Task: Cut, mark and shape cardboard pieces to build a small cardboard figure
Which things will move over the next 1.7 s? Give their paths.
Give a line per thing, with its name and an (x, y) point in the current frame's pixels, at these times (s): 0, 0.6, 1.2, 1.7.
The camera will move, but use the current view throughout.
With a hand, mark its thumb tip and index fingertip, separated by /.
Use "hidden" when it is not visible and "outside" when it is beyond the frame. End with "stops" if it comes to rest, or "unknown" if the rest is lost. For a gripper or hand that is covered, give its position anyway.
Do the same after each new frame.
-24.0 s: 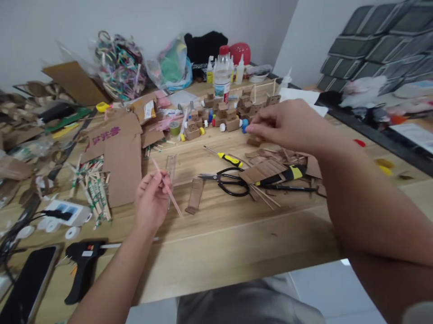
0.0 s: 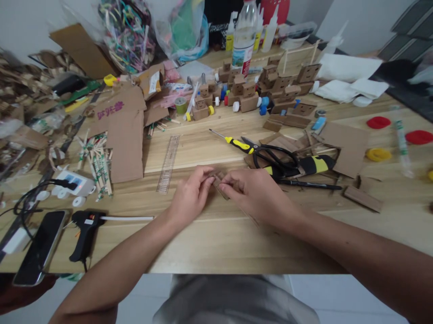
left hand: (210, 177)/(217, 172) (211, 176)/(214, 176) (220, 177)/(214, 178) (222, 180)/(213, 181)

